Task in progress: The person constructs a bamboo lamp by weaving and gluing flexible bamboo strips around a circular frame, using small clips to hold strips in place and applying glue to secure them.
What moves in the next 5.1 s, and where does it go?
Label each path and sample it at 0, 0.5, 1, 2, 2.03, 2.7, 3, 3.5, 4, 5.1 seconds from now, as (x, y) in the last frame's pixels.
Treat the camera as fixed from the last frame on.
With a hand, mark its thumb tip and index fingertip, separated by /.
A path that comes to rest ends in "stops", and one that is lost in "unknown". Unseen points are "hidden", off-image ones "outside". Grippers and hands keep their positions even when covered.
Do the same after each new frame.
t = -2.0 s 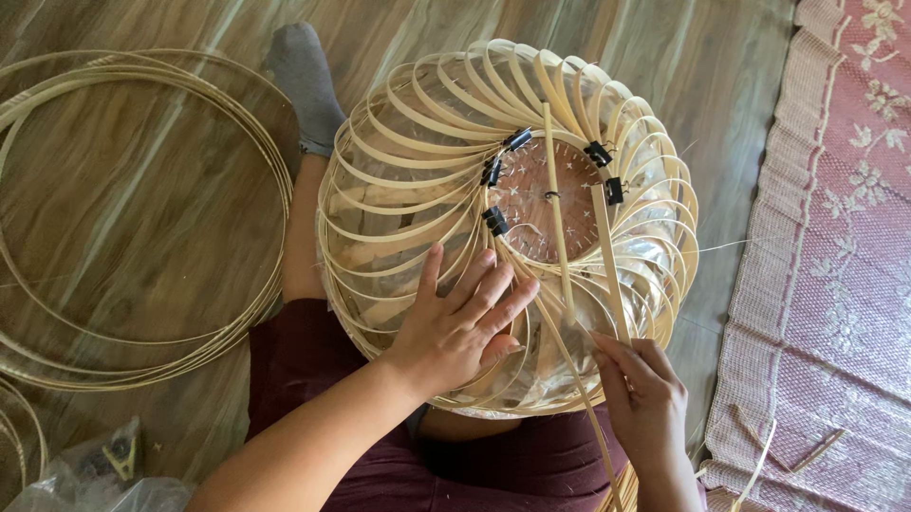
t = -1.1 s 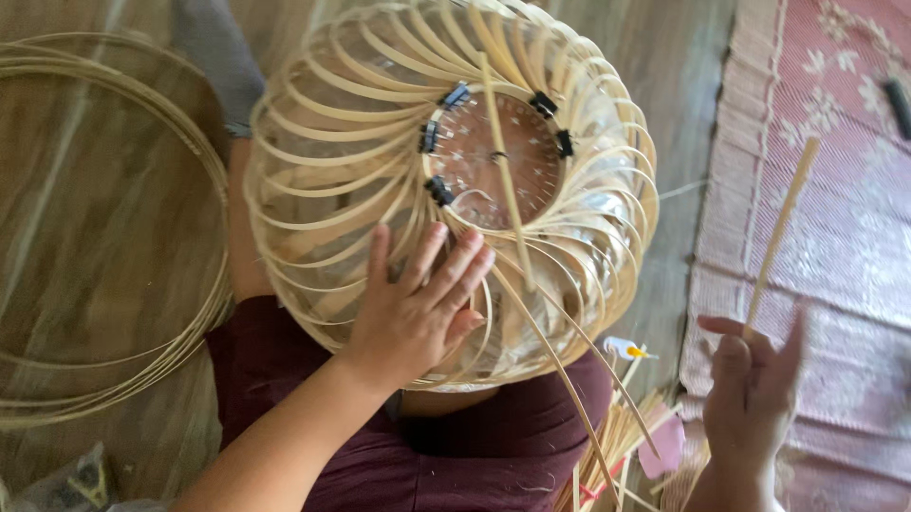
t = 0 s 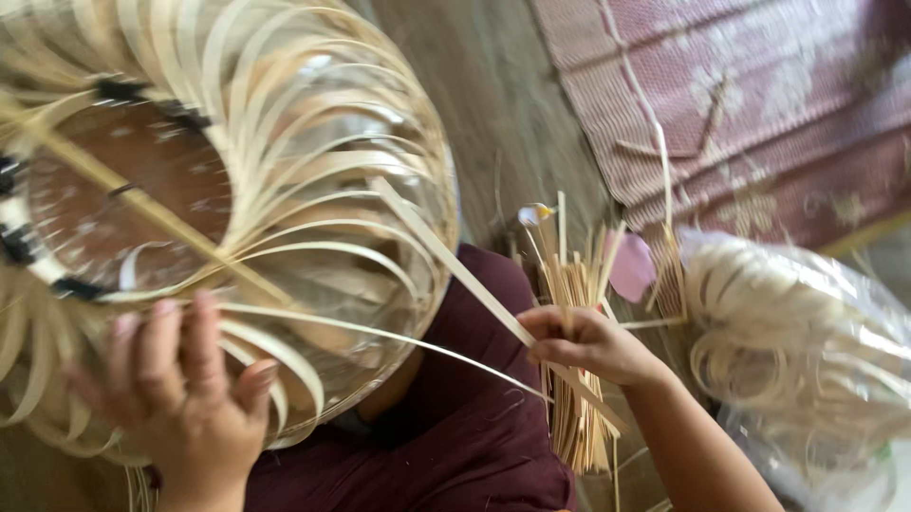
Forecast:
round woven bamboo lamp on its mould: (178, 213) (261, 197) (279, 189) (250, 196) (248, 194) (143, 256) (117, 284) (111, 290) (84, 317) (105, 316)
short flat bamboo strip: (567, 306) (564, 278) (685, 196) (646, 119) stops
pale flat bamboo strip: (491, 302) (511, 286) (634, 180) (688, 111) stops
long flat bamboo strip: hidden hidden hidden (580, 227) (576, 229) (480, 270) (510, 291) (427, 307) (261, 379) (260, 363)
long pale bamboo strip: hidden hidden hidden hidden hidden hidden hidden hidden (321, 427) (293, 366)
left hand: (276, 365)/(203, 290) (271, 358)/(196, 283) (263, 347)/(194, 274) (262, 358)/(189, 284) (260, 358)/(189, 285) (254, 383)/(180, 321) (251, 381)/(172, 331) (258, 378)/(189, 329) (242, 403)/(162, 355) (273, 388)/(190, 345)
right hand: (538, 349)/(518, 324) (528, 355)/(520, 334) (627, 232)/(620, 209) (608, 264)/(609, 260) (599, 268)/(603, 268) (492, 301)/(483, 291) (504, 319)/(515, 291) (447, 316)/(437, 306) (324, 364)/(304, 350) (339, 330)/(311, 316)

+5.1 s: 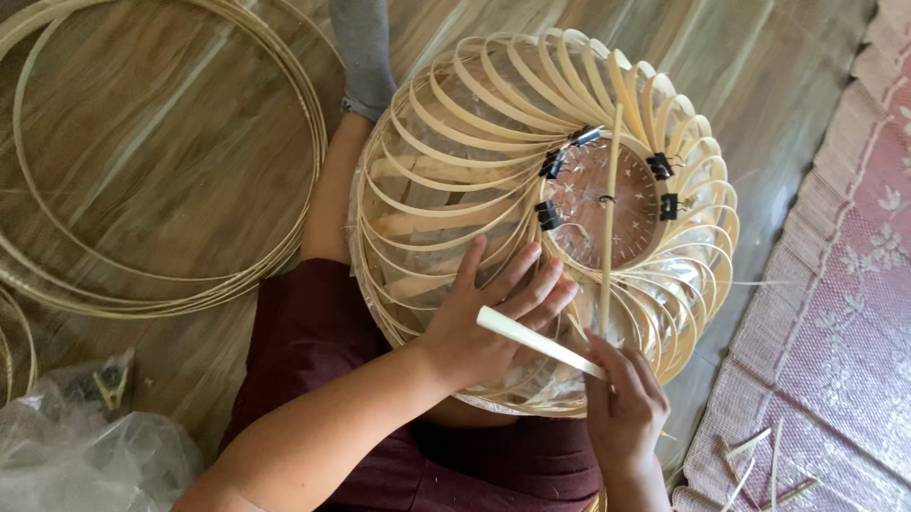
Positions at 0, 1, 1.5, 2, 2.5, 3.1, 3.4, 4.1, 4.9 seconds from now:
round woven bamboo lamp on its mould: (544, 222) (545, 214) (546, 209) (545, 211) (551, 213) (566, 214) (566, 210) (562, 212) (596, 212)
long flat bamboo strip: (576, 334) (593, 327) (594, 312) (595, 318) (632, 396) stops
long pale bamboo strip: (541, 344) (589, 349) (563, 306) (582, 305) (665, 355) (657, 360) (654, 355) (651, 352) (654, 395)
left hand: (549, 349)/(570, 287) (558, 339)/(576, 280) (556, 341)/(572, 282) (559, 341)/(576, 285) (559, 343)/(588, 284) (560, 340)/(591, 281) (562, 341)/(592, 282) (561, 339)/(589, 279) (569, 341)/(597, 278)
right hand: (603, 363)/(606, 340) (614, 357)/(617, 333) (595, 328)/(630, 315) (602, 332)/(615, 317) (699, 421)/(705, 399) (663, 379)/(666, 361) (658, 371)/(661, 353) (655, 365)/(658, 345) (750, 475)/(754, 470)

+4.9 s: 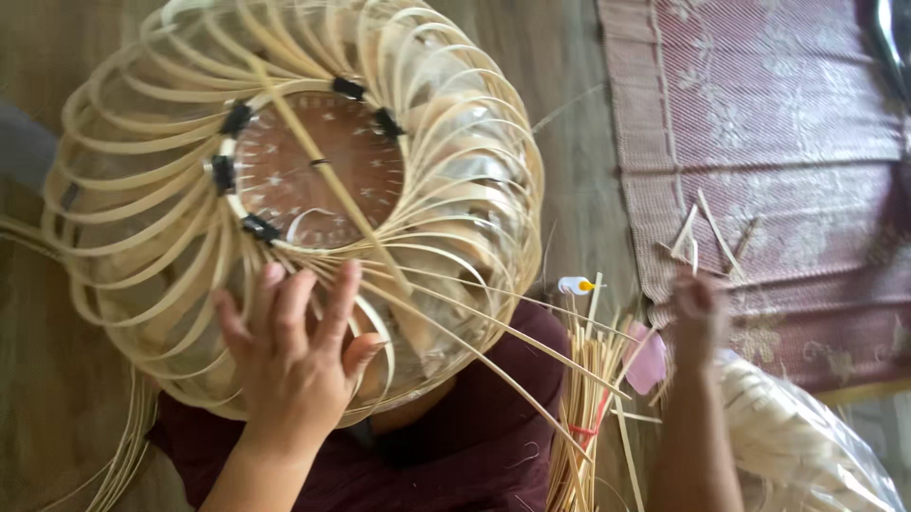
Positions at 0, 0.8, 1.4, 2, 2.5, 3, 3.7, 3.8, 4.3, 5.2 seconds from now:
round woven bamboo lamp on its mould: (296, 206) (219, 282) (171, 319) (141, 313) (142, 305) (140, 303) (177, 276) (197, 268) (248, 237) (219, 301)
white glue bottle with yellow nozzle: (575, 286) (655, 204) (420, 249) (346, 275) (375, 264) (393, 257) (707, 202) (672, 238) (582, 283) hidden
left hand: (377, 336)/(349, 266) (372, 346)/(330, 283) (377, 343)/(333, 280) (376, 341)/(326, 276) (378, 339)/(326, 273) (374, 335)/(321, 271) (363, 327)/(317, 270) (362, 328)/(317, 271) (365, 328)/(325, 270) (376, 339)/(334, 280)
right hand: (667, 280)/(669, 272) (632, 230)/(646, 207) (424, 264)/(429, 218) (345, 276)/(353, 237) (374, 270)/(384, 230) (384, 262)/(399, 225) (660, 233)/(667, 235) (641, 266)/(645, 254) (560, 282)/(578, 274) (365, 145)/(399, 135)

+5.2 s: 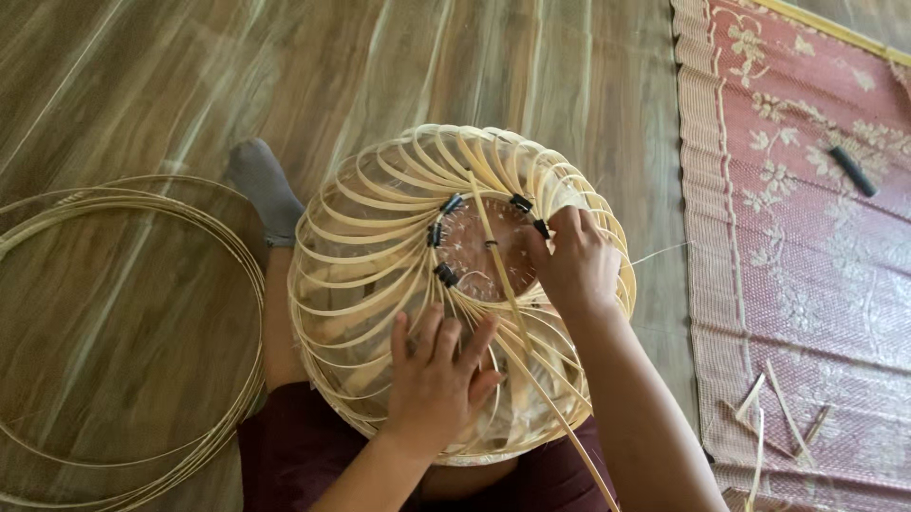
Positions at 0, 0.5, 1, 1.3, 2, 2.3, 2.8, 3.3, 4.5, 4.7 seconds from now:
round woven bamboo lamp on its mould: (461, 293) (437, 277) (428, 279) (431, 279) (482, 272) (502, 252) stops
knife with dark wooden handle: hidden hidden hidden hidden hidden hidden hidden (675, 507) (516, 436) (529, 455)
black binder clip: (542, 229) (487, 292) (480, 289) (504, 266) stops
left hand: (499, 373)/(490, 314) (493, 367)/(486, 304) (493, 370)/(484, 305) (492, 368)/(484, 309) (470, 406)/(461, 348) (382, 426)/(366, 382) (373, 433)/(363, 397) (372, 430)/(367, 398) (434, 455)/(433, 399) (561, 511)/(579, 429)
right hand: (528, 229)/(554, 229) (503, 293)/(509, 286) (481, 285)/(490, 274) (493, 312)/(496, 275) (503, 458)/(488, 449) (585, 437)/(580, 411) (608, 471)/(609, 468) outside (491, 441)/(498, 416) (492, 445)/(497, 419)

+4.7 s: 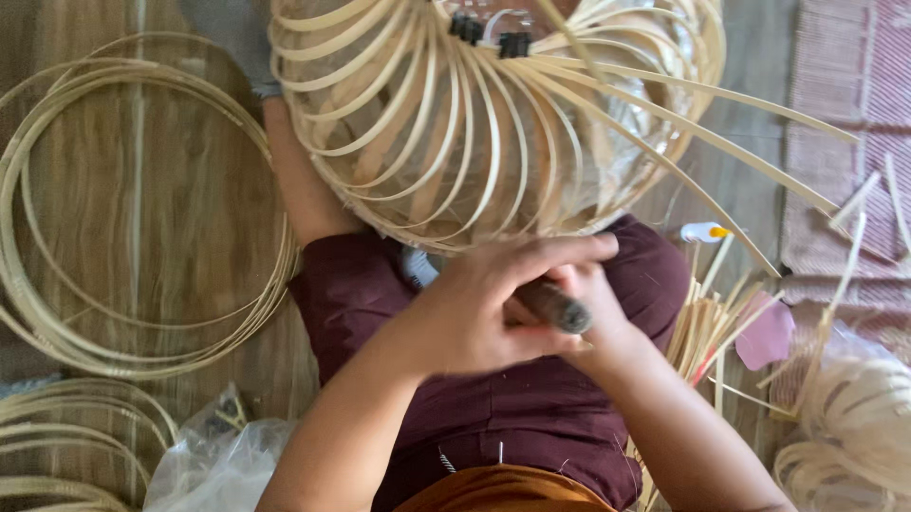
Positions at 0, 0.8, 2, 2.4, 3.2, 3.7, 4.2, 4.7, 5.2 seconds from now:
knife with dark wooden handle: (541, 299) (489, 277) (630, 297) (655, 314) (566, 309) (546, 309) (546, 307) (557, 303) (606, 272)
long thin bamboo strip: (669, 164) (603, 179) (549, 170) stops
long flat bamboo strip: (705, 135) (705, 135) (705, 135) (705, 135) (705, 135) (620, 164) (553, 160) (545, 170) (594, 161)
left hand: (568, 348)/(585, 257) (533, 244)/(549, 224) (656, 346)/(651, 260) (477, 290)/(481, 266) (641, 337)/(692, 311) (586, 282)/(621, 278) (585, 271)/(608, 263) (598, 279)/(621, 276) (661, 327)/(652, 223)
right hand: (511, 298)/(512, 271) (531, 284)/(537, 278) (602, 274)/(595, 267) (600, 299)/(608, 276) (540, 305)/(540, 285) (652, 277)/(648, 269) (550, 254)/(556, 246) (545, 252)/(559, 246) (572, 266)/(575, 250)

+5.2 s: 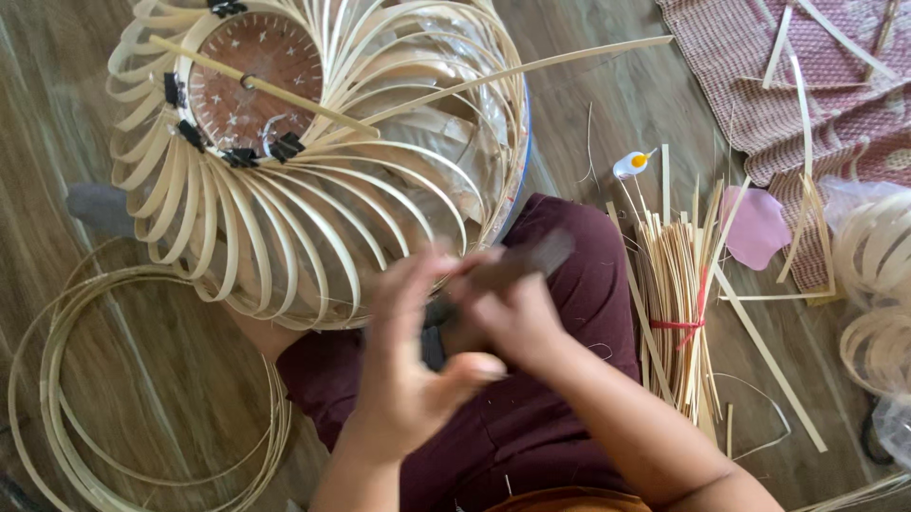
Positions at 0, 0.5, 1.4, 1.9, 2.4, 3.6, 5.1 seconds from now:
round woven bamboo lamp on its mould: (320, 142) (320, 142) (320, 142) (320, 142) (320, 142) (320, 142) (281, 122)
knife with dark wooden handle: (498, 277) (580, 285) (464, 317) (382, 374) (390, 370) (759, 183) hidden
long pale bamboo strip: (505, 71) (505, 71) (505, 71) (485, 120) (458, 167) (449, 158) hidden
left hand: (481, 361)/(431, 263) (397, 368)/(393, 337) (458, 365)/(446, 307) (429, 321)/(437, 304) (426, 317)/(424, 296) (334, 352)/(310, 330) (475, 301)/(465, 260)
right hand: (461, 289)/(460, 271) (514, 288)/(524, 262) (447, 313)/(441, 285) (581, 145)/(586, 98) (482, 250)/(484, 242) (722, 180)/(699, 182) (459, 150)/(462, 153)

